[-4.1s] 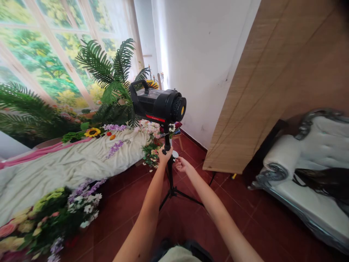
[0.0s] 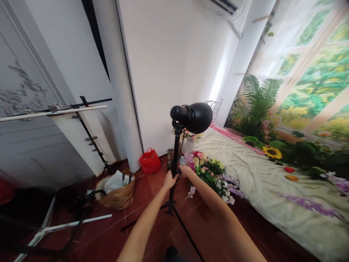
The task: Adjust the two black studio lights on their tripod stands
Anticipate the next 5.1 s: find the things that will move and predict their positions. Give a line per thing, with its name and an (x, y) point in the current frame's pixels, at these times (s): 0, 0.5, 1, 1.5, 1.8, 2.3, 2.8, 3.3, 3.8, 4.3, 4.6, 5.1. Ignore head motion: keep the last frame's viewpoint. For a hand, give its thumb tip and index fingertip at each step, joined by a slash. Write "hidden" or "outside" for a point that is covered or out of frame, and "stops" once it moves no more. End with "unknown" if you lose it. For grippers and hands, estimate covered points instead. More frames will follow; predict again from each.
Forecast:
black studio lamp with dome reflector: (193, 117) (193, 116) (193, 117) (194, 116) (194, 116) (194, 117) (193, 117) (196, 79) (197, 66) stops
left hand: (177, 174)/(175, 169) (177, 173)/(175, 172) (177, 173)/(175, 170) (177, 174)/(176, 172) (177, 174)/(175, 172) (177, 174)/(175, 172) (174, 177)/(175, 169) (176, 173)/(173, 169) (177, 173)/(175, 169) (178, 166)/(177, 168) stops
right hand: (182, 177)/(179, 169) (180, 174)/(178, 170) (178, 171)/(176, 168) (179, 172)/(177, 169) (180, 173)/(180, 170) (180, 181)/(180, 176) (170, 163)/(172, 162) (169, 147)/(172, 149) (170, 141)/(173, 144) (170, 142)/(173, 143) (170, 142)/(173, 142) (179, 166)/(178, 166)

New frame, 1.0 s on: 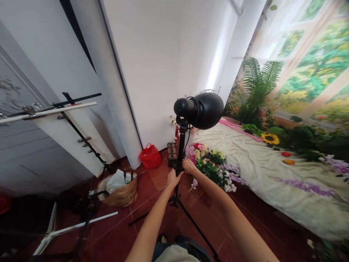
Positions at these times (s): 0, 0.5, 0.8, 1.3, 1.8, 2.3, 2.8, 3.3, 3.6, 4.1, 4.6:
black studio lamp with dome reflector: (200, 110) (200, 109) (200, 109) (200, 110) (200, 110) (206, 61) (209, 42) (207, 43) stops
left hand: (182, 171)/(180, 167) (182, 172)/(180, 169) (182, 172)/(180, 170) (182, 172)/(180, 169) (179, 175)/(179, 167) (181, 172)/(178, 167) (182, 171)/(180, 167) (182, 164)/(181, 166) stops
right hand: (183, 168)/(180, 165) (184, 169)/(181, 166) (185, 170)/(184, 167) (186, 179)/(186, 174) (174, 162)/(176, 160) (174, 146)/(177, 148) (174, 140)/(177, 142) (175, 141)/(177, 141) (174, 141)/(177, 140) (183, 163)/(183, 164) (184, 165)/(183, 166)

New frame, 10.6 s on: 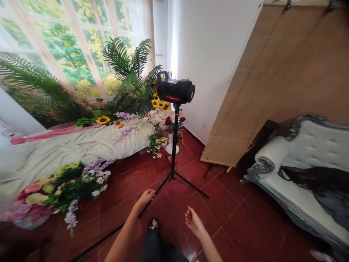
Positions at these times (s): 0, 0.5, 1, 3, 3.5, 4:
black LED studio light with red stripe and handle: (176, 91) (176, 91) (174, 90) (175, 88) (174, 87) (175, 84)
left hand: (156, 191)/(156, 193) (171, 141)/(171, 139) (177, 133)/(176, 132) stops
right hand: (188, 206)/(188, 213) (186, 164)/(186, 167) (180, 134)/(179, 137) (181, 138)/(181, 136) (175, 134)/(177, 129) (170, 126)/(171, 129)

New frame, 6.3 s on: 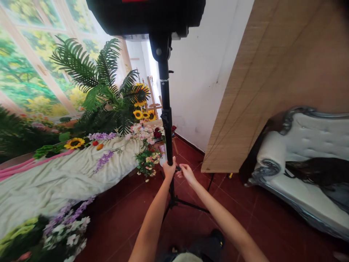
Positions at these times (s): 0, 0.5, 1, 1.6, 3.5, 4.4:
black LED studio light with red stripe and handle: (148, 16) (147, 18) (147, 19) (148, 19) (155, 5) hidden
right hand: (180, 164)/(180, 165) (177, 166)/(179, 170) (179, 166)/(180, 169) (178, 170)/(179, 168) (176, 242)/(180, 255) unknown

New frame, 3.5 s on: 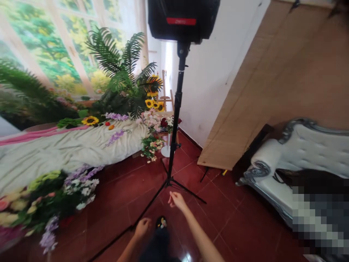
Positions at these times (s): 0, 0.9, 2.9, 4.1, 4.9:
left hand: (154, 218)/(152, 222) outside unknown
right hand: (169, 190)/(170, 199) outside outside unknown

